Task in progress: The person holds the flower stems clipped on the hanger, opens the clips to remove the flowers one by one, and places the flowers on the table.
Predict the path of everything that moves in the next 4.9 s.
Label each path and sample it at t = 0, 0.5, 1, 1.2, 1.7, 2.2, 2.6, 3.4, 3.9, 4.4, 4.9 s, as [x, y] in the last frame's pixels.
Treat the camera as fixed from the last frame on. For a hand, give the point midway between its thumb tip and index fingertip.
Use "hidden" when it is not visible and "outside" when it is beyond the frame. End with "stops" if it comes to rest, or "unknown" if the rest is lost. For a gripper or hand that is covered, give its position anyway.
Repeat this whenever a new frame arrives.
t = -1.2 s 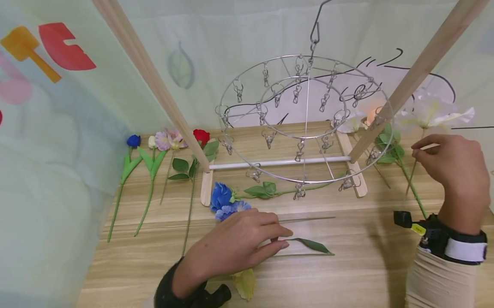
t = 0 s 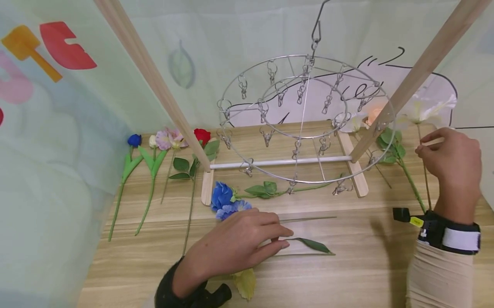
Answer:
white flower with thin stem: [421, 112] [424, 112] [427, 111] [430, 110] [430, 109] [427, 110] [423, 112] [419, 117] [417, 120] stops
right hand: [412, 146] [414, 146] [416, 145] [418, 143] [421, 139] [418, 138] [416, 139] [414, 141] [412, 144] stops

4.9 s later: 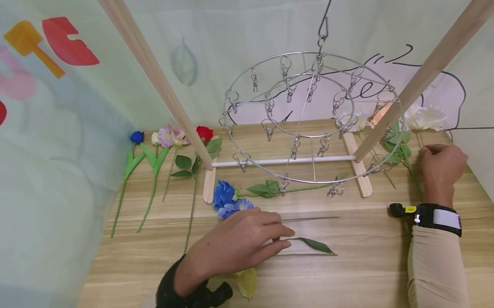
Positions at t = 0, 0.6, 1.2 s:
left hand: [281, 240] [280, 236] [257, 196]
right hand: [415, 145] [424, 139] [423, 107]

